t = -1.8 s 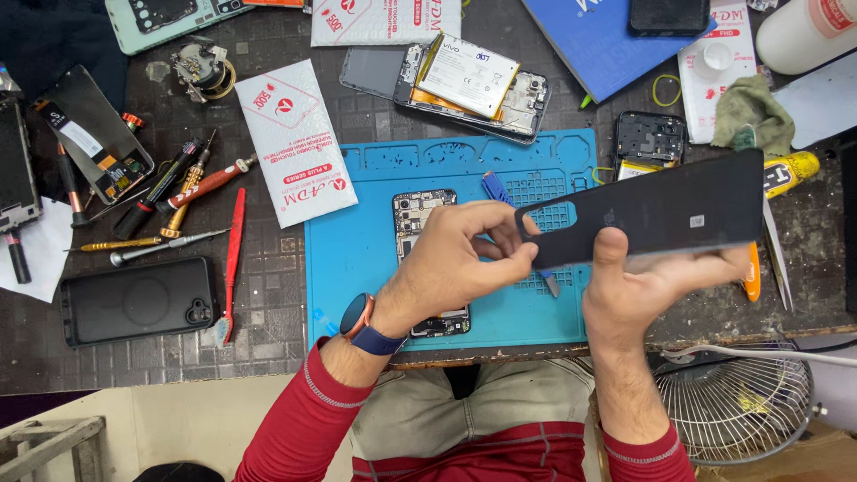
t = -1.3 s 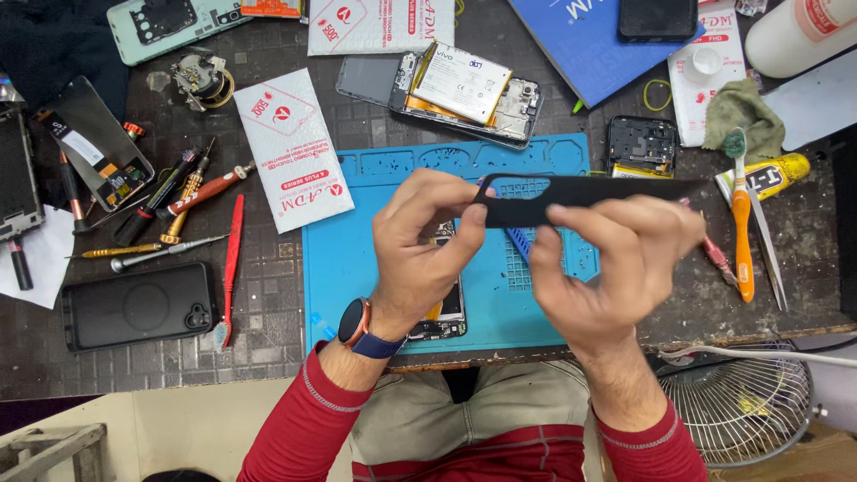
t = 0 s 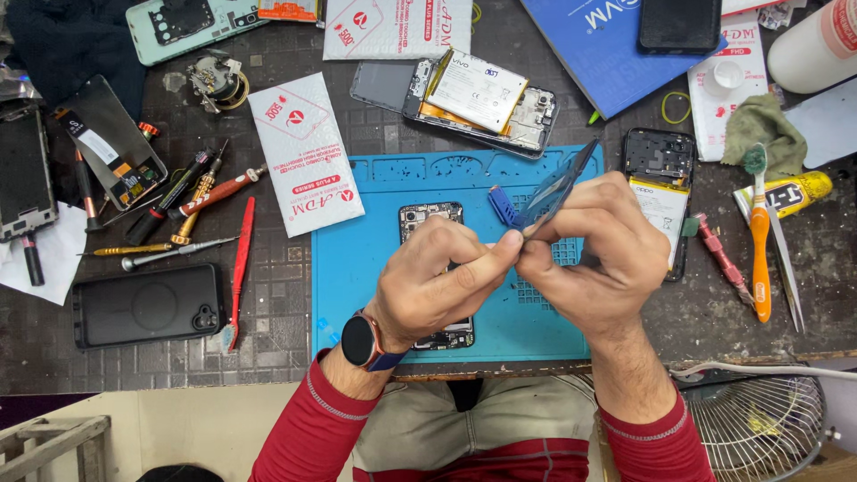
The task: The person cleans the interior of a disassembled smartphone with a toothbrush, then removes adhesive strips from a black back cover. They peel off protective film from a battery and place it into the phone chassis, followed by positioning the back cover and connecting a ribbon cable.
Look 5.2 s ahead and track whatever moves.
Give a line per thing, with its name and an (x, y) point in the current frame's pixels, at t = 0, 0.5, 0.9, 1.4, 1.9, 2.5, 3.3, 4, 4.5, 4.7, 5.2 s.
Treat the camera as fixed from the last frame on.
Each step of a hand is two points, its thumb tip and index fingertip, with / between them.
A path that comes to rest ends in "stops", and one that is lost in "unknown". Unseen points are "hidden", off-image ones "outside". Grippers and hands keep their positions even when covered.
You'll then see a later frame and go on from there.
black phone back cover: (556, 191) (563, 193) (563, 190) (561, 182) (561, 171) (568, 170) (555, 171) (555, 184) (489, 155) (449, 133) (491, 185)
left hand: (509, 258)/(517, 240) (515, 244)/(514, 216) (517, 247)/(515, 220) (518, 253)/(521, 226) (514, 241)/(513, 216) (518, 248)/(517, 224) (509, 236)/(506, 210) (498, 225)/(491, 202) (395, 170)/(396, 151) (349, 158)/(355, 139) (378, 156)/(402, 140)
right hand: (517, 231)/(547, 232) (536, 211)/(555, 207) (531, 220)/(542, 215) (535, 225)/(545, 223) (537, 210)/(542, 208) (534, 217)/(540, 221) (525, 216)/(534, 211) (587, 232)/(577, 238) (717, 204)/(658, 216) (645, 163)/(714, 136) (557, 176)/(550, 171)

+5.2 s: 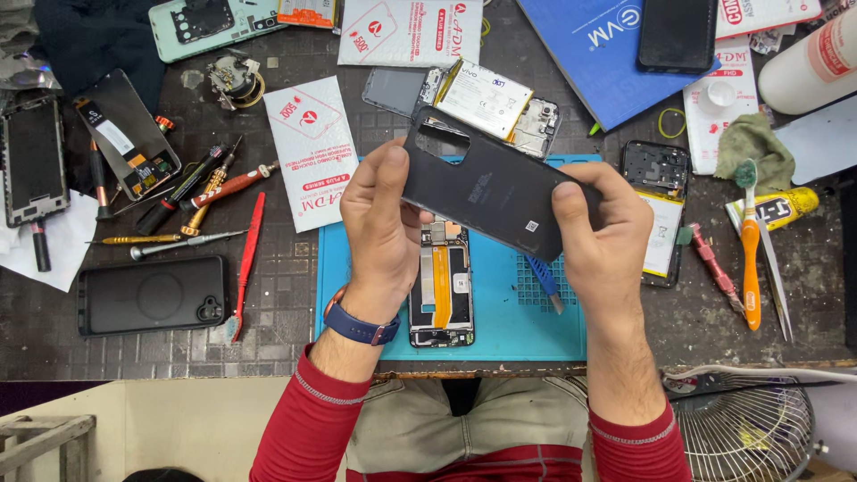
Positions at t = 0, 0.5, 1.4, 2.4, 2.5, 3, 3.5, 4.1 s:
black phone back cover: (498, 187) (516, 166) (445, 216) (377, 194) (383, 196) (371, 187) (384, 184) (420, 205)
white and yellow Oppo battery: (657, 233) (657, 233) (657, 233) (657, 233) (657, 233) (646, 231) (615, 232) (432, 212)
left hand: (393, 156)/(415, 143) (446, 180)/(450, 176) (404, 158)/(421, 154) (348, 138)/(371, 138) (350, 137)/(373, 140) (340, 133)/(362, 128) (339, 130)/(346, 132) (383, 156)/(393, 162)
right hand: (561, 181)/(554, 176) (590, 174)/(584, 173) (487, 272)/(496, 245) (658, 245)/(695, 234) (664, 242)/(701, 239) (702, 232)/(713, 237) (691, 234)/(694, 232) (457, 217)/(467, 215)

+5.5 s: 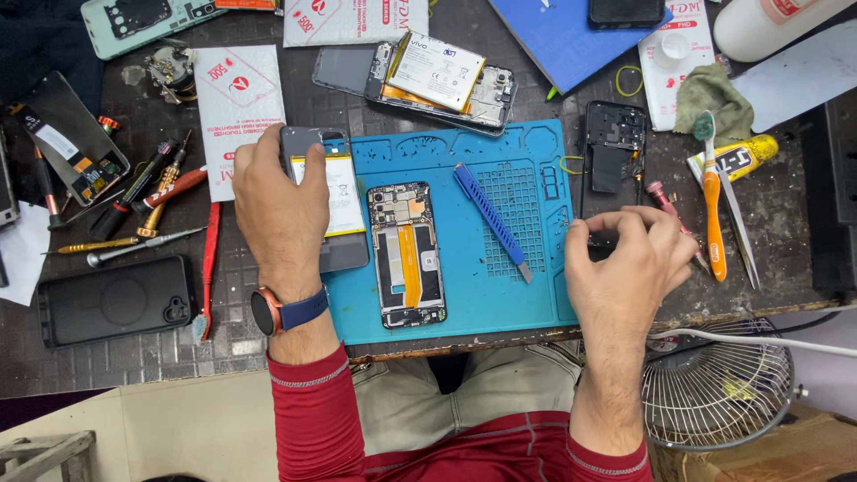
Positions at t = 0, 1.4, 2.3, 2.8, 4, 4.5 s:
black phone midframe with camera cover: (613, 181) (449, 202) (446, 236) (460, 236) (416, 216) (404, 202)
left hand: (318, 149)/(279, 130) (371, 178)/(402, 111) (448, 194)/(456, 175) (466, 206)/(472, 183) (374, 138)/(395, 146) (345, 133)/(373, 146)
right hand: (581, 231)/(594, 235) (537, 240)/(527, 246) (480, 166)/(472, 151) (486, 179)/(486, 174) (484, 236)/(471, 211) (469, 286)/(462, 273)

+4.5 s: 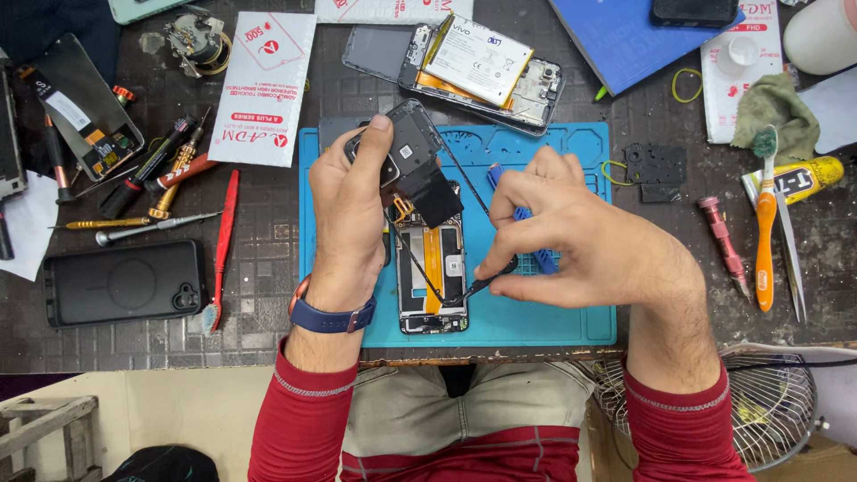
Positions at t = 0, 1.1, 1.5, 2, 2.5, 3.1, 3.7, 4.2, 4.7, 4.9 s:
black phone midframe with camera cover: (435, 201) (437, 197) (435, 198) (439, 197) (433, 197) (428, 198) (430, 197) (426, 194) (420, 189) (418, 189)
left hand: (379, 121)/(406, 137) (383, 118)/(403, 134) (384, 119)/(402, 137) (389, 121)/(405, 131) (385, 121)/(401, 128) (374, 122)/(395, 145) (373, 120)/(398, 145) (372, 121)/(395, 141) (368, 120)/(387, 132) (365, 118)/(385, 133)
right hand: (497, 298)/(492, 284) (541, 234)/(548, 211) (580, 213)/(582, 205) (596, 175)/(595, 164) (639, 115)/(619, 100) (472, 307)/(469, 296) (468, 302)/(472, 289) (482, 325)/(482, 297) (475, 285)/(473, 271) (470, 283)/(473, 273)

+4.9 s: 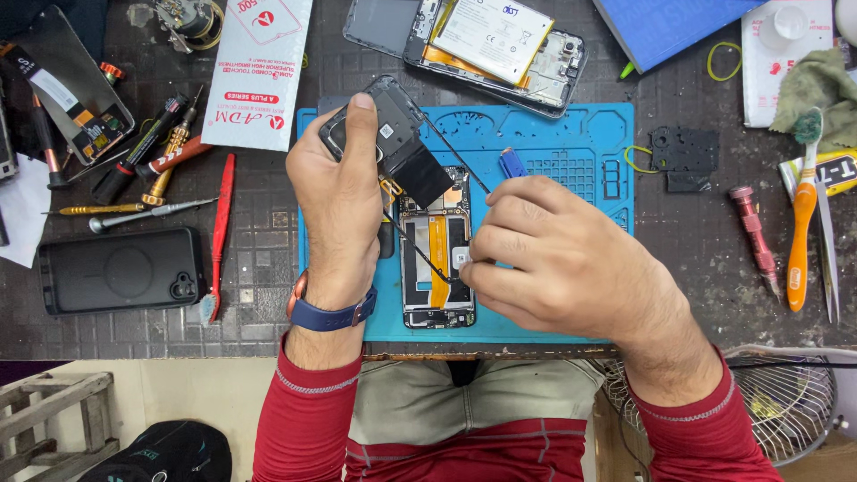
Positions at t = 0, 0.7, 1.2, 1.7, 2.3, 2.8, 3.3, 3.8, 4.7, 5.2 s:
black phone midframe with camera cover: (419, 178) (417, 179) (421, 181) (426, 182) (428, 183) (433, 187) (448, 199) (479, 192) (551, 163) (546, 69)
left hand: (363, 100)/(386, 115) (362, 100)/(380, 114) (364, 102)/(380, 113) (377, 104)/(383, 113) (381, 104)/(386, 113) (385, 103)/(390, 109) (418, 120)/(424, 123) (409, 118)/(445, 103) (449, 152)/(469, 174) (456, 153)/(466, 155)
right hand: (474, 279)/(476, 271) (510, 262)/(514, 253) (559, 234)/(560, 225) (479, 287)/(477, 270) (477, 254)/(480, 255) (712, 99)/(679, 131) (488, 202)/(482, 186) (515, 172)/(499, 188) (608, 112)/(618, 103) (513, 180)/(525, 130)

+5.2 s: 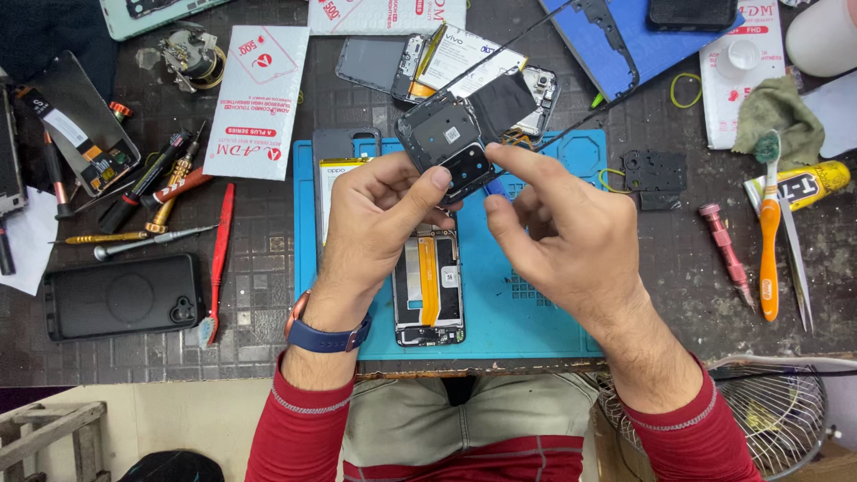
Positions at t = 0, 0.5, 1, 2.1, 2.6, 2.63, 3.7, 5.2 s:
black phone midframe with camera cover: (518, 99) (534, 113) (541, 117) (549, 126) (552, 123) (552, 122) (536, 94) (476, 278)
left hand: (441, 175)/(451, 177) (455, 190)/(461, 186) (461, 196)/(460, 204) (468, 208)/(454, 222) (471, 209)/(455, 226) (471, 210)/(456, 226) (466, 197)/(471, 186) (452, 197)/(446, 219)
right hand: (494, 198)/(502, 153) (497, 201)/(509, 185) (504, 207)/(509, 194) (511, 215)/(516, 205) (517, 217)/(516, 207) (517, 216)/(517, 207) (517, 185)/(523, 162) (496, 209)/(501, 185)

